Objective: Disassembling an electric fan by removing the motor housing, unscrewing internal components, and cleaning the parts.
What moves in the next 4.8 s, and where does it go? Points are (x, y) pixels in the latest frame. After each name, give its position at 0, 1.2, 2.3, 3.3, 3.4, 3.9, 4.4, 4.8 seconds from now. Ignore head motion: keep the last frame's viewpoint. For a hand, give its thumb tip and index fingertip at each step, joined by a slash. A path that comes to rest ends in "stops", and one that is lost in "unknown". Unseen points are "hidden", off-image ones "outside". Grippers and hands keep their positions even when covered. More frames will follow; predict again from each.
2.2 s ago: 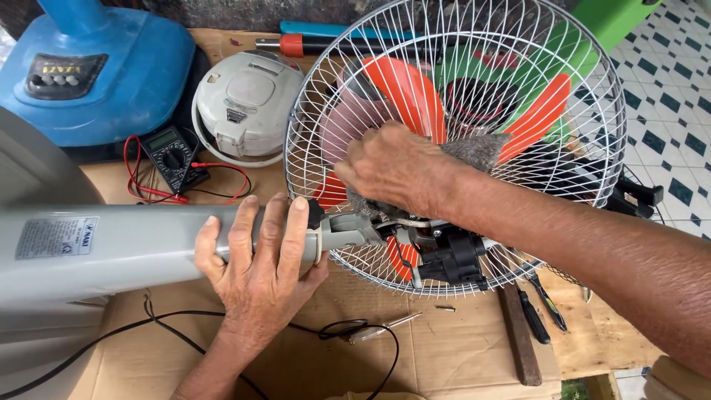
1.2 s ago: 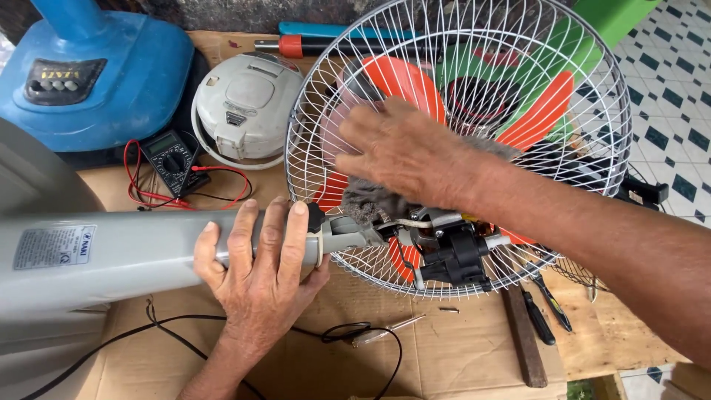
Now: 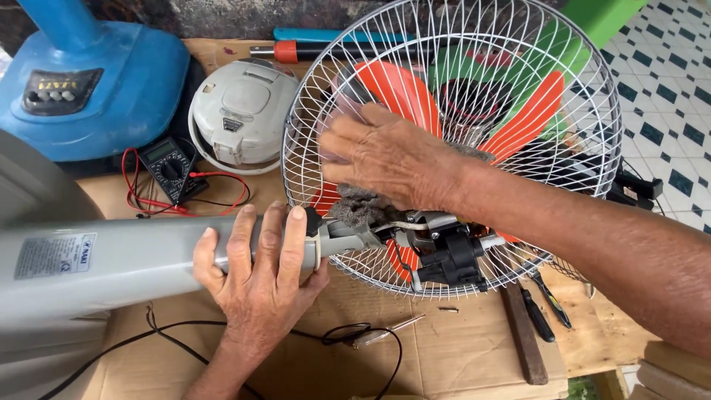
gray cleaning cloth: (378, 202) (391, 180) (491, 162) (400, 269) (393, 264) (399, 262) (485, 268) (506, 219)
right hand: (383, 170)/(344, 167) (435, 144)/(417, 157) (506, 227)/(519, 221) (399, 281)/(405, 263) (395, 277)/(402, 256) (450, 294)/(438, 314) (472, 268)/(486, 271) (546, 237)/(518, 216)

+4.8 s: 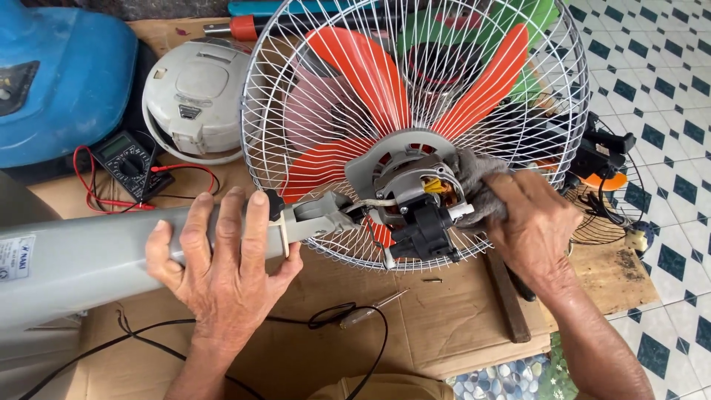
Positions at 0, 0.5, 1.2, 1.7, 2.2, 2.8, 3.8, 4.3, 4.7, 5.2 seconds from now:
gray cleaning cloth: (478, 183) (410, 120) (412, 115) (388, 123) (427, 99) (379, 116) (451, 136) (486, 186) (472, 216) (366, 245)
left hand: (294, 241)/(256, 193) (290, 239)/(256, 194) (286, 240)/(253, 194) (284, 240)/(254, 197) (280, 238)/(255, 196) (282, 237)/(255, 195) stops
right hand: (517, 198)/(489, 180) (432, 80)/(428, 52) (357, 164)/(344, 151) (340, 170)/(343, 177) (372, 145)/(359, 138) (330, 171)/(346, 174) (458, 135)/(472, 122) (479, 212)/(489, 201) (426, 230)/(466, 222) (387, 262)/(373, 238)

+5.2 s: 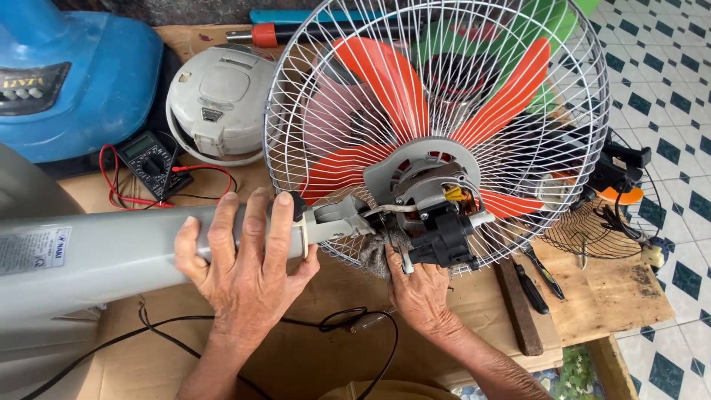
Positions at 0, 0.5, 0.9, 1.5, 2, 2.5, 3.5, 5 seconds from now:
gray cleaning cloth: (380, 251) (376, 279) (353, 234) (374, 257) (342, 225) (353, 204) (359, 253) (350, 254)
left hand: (308, 241)/(283, 195) (309, 240)/(284, 195) (316, 241)/(281, 194) (307, 240)/(283, 192) (267, 232)/(275, 193) (304, 249)/(269, 194) (307, 241)/(281, 193) (314, 249)/(288, 197)
right hand: (400, 269)/(387, 245) (385, 301)/(388, 275) (329, 277)/(342, 242) (370, 292)/(356, 271) (326, 267)/(322, 227) (331, 233)/(311, 216) (358, 276)/(331, 269) (342, 270)/(334, 268)

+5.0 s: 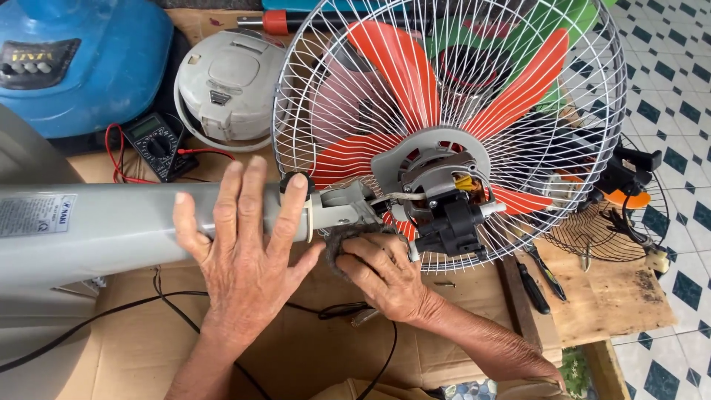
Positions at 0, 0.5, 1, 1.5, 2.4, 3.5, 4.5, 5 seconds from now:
gray cleaning cloth: (355, 242) (334, 307) (302, 271) (319, 295) (330, 288) (324, 294) (332, 277) (330, 273)
left hand: (321, 233)/(298, 179) (333, 321)/(319, 292) (291, 241)/(296, 226) (332, 278)/(328, 244) (280, 267)/(278, 269) (294, 292)/(305, 278) (265, 247)/(264, 177) (243, 224)/(265, 182)
right hand: (347, 258)/(339, 255) (334, 300)/(324, 279) (320, 274)/(317, 240) (333, 290)/(324, 258) (426, 255)/(421, 247) (367, 309)/(365, 306) (314, 272)/(348, 271) (314, 266)/(343, 249)

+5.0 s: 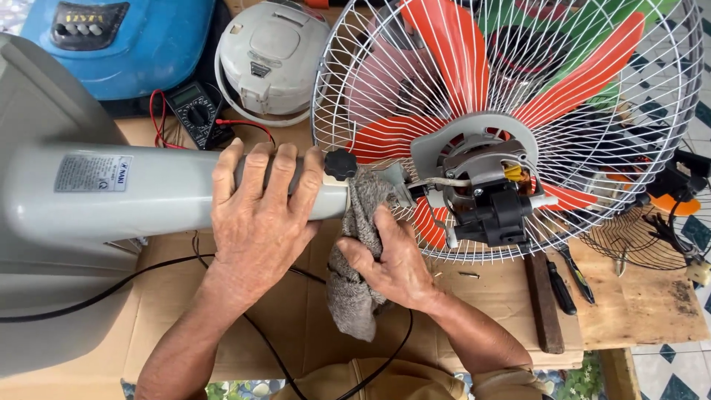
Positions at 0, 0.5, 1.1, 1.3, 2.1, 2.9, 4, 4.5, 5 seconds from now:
gray cleaning cloth: (361, 250) (350, 286) (357, 284) (363, 280) (325, 266) (379, 218) (332, 235) stops
clear-handled tester screwdriver: (434, 276) (434, 276) (434, 276) (434, 276) (434, 276) (434, 276) (434, 276) (537, 301) outside
left hand: (284, 194)/(309, 154) (367, 236)/(316, 144) (367, 193)/(350, 145) (334, 180)/(357, 139) (357, 183)/(348, 140) (356, 182)/(351, 137) (377, 212)/(361, 152) (459, 268)/(453, 209) (454, 273)/(435, 216)
right hand: (346, 242)/(376, 228) (336, 267)/(341, 243) (354, 267)/(361, 264) (359, 272)/(387, 253) (337, 231)/(341, 225) (376, 253)/(362, 228) (471, 288)/(433, 278) (421, 292)/(407, 282) (643, 342)/(694, 330)

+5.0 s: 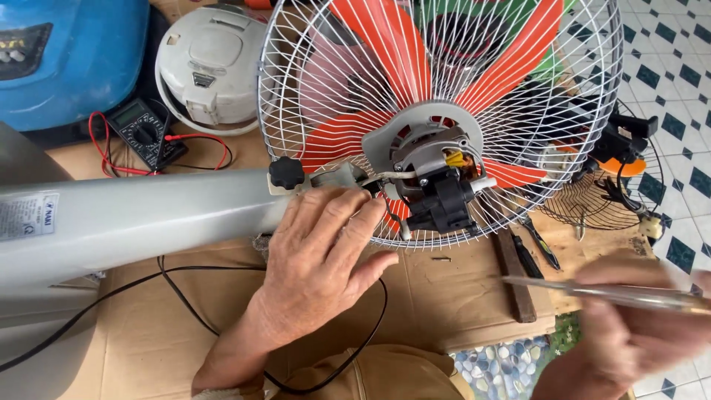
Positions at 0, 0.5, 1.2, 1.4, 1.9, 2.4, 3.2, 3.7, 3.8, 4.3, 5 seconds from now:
clear-handled tester screwdriver: (622, 294) (603, 263) (495, 283) (495, 274) (491, 273) (641, 251) (563, 138) (553, 135) (550, 128) (557, 99) (567, 65)
black power cord: (211, 268) (191, 349) (179, 341) (181, 336) (159, 323) stops
left hand: (404, 258)/(379, 205) (354, 336)/(355, 316) (364, 321)/(352, 306) (375, 318)/(365, 302) (386, 301)/(379, 289) (422, 254)/(406, 225) (409, 233)/(395, 216) (407, 234)/(393, 214) (409, 236)/(393, 211) (416, 243)/(400, 211) (435, 162)/(450, 137)
right hand: (588, 297)/(629, 280) (649, 281)/(649, 273) (461, 281)/(465, 267) (463, 260)/(462, 253) (461, 265)/(458, 257) (582, 211)/(592, 218) (524, 117)/(489, 142) (506, 133)/(486, 150) (490, 143)/(475, 149) (457, 151)/(464, 120) (538, 96)/(512, 83)

